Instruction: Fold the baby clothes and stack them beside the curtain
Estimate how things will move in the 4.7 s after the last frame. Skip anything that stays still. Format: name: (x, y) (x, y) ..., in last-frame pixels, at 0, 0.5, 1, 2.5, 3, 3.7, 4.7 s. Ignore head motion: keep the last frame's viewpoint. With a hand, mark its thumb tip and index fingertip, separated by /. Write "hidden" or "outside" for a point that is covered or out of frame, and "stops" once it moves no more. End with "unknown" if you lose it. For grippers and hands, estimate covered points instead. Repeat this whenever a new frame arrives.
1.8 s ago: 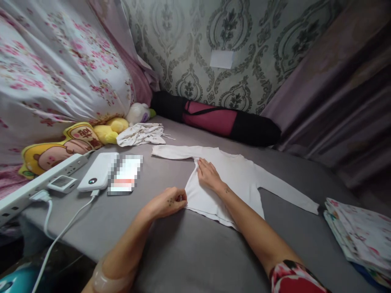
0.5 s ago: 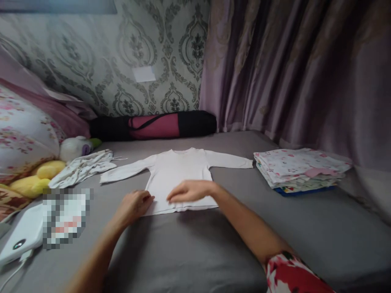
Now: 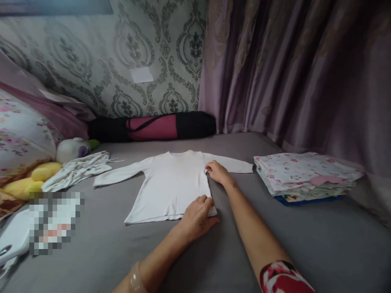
left hand: (217, 220)/(214, 208) (214, 209)/(214, 215) (213, 217)/(218, 216) (196, 199)/(197, 204) (173, 185)/(175, 184) (176, 190)/(169, 182) (174, 189)/(170, 182)

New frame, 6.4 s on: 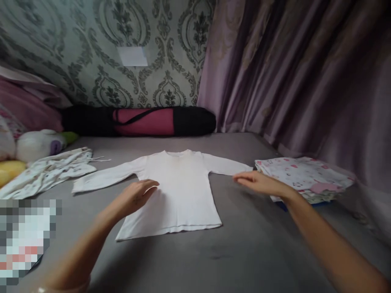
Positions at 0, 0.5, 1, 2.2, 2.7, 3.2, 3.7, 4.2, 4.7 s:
left hand: (156, 189)/(160, 187) (194, 168)/(197, 165) (202, 164)/(205, 160) (198, 159)/(196, 155) (170, 149)/(176, 156) (171, 159)/(167, 160) (167, 163)/(166, 158) (160, 162)/(161, 157) (152, 157)/(153, 154)

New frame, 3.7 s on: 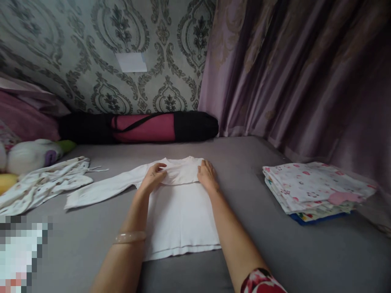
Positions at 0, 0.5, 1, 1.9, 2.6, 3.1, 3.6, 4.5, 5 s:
white long-sleeved baby shirt: (180, 203) (181, 202) (178, 201) (178, 201) (177, 201) (178, 199) (183, 199) (176, 197) (177, 197)
left hand: (168, 172)/(167, 167) (160, 171)/(161, 165) (152, 166)/(153, 163) (141, 161)/(142, 161) (157, 167)/(161, 165) (178, 173)/(176, 165) (178, 172)/(175, 165) (122, 174)/(119, 169) unknown
right hand: (200, 167)/(202, 161) (196, 168)/(203, 161) (189, 169)/(196, 161) (151, 182)/(161, 170) (165, 175)/(167, 168) (181, 173)/(188, 164) (193, 168)/(201, 161) stops

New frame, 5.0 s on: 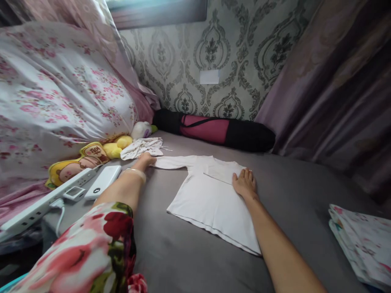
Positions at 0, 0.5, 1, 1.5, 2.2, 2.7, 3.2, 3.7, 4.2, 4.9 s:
right hand: (235, 174)/(244, 170) (204, 162)/(201, 163) (186, 166)/(195, 157) unknown

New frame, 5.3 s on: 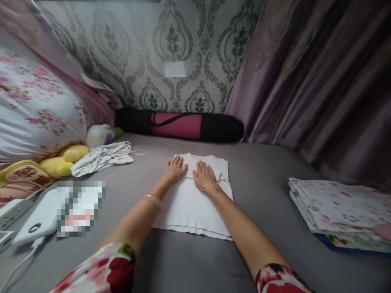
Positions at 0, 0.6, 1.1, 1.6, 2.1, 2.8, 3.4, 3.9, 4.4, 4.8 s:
white long-sleeved baby shirt: (197, 193) (197, 193) (199, 195) (198, 195) (199, 193) (196, 192) (196, 197) (195, 196) (197, 184) (198, 175)
left hand: (186, 165)/(184, 159) (187, 164)/(184, 160) (194, 163)/(191, 155) (194, 163)/(189, 154) (192, 161)/(188, 155) (170, 191)/(169, 181) (159, 218)/(162, 201) (151, 228)/(158, 214) (162, 181)/(161, 185) (168, 164)/(169, 168)
right hand: (194, 171)/(198, 163) (209, 171)/(214, 165) (205, 163)/(211, 157) (204, 163)/(211, 157) (208, 162)/(211, 158) (216, 205)/(214, 190) (239, 246)/(229, 239) (243, 239)/(232, 238) (241, 196)/(237, 196) (234, 174)/(231, 171)

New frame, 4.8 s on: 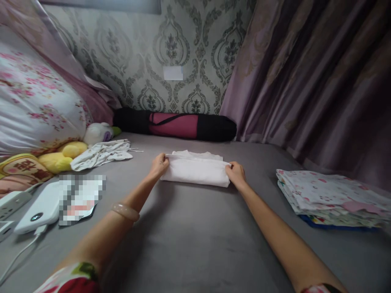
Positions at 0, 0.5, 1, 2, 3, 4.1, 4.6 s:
left hand: (167, 158)/(168, 162) (172, 153)/(173, 153) (174, 153)/(173, 154) (193, 162)/(193, 162) (188, 160)/(181, 155) (185, 161)/(181, 157) (181, 165)/(179, 160)
right hand: (228, 166)/(226, 165) (223, 159)/(223, 157) (222, 158)/(222, 157) (197, 163)/(195, 158) (206, 164)/(210, 158) (211, 163)/(216, 159) (200, 164)/(203, 158)

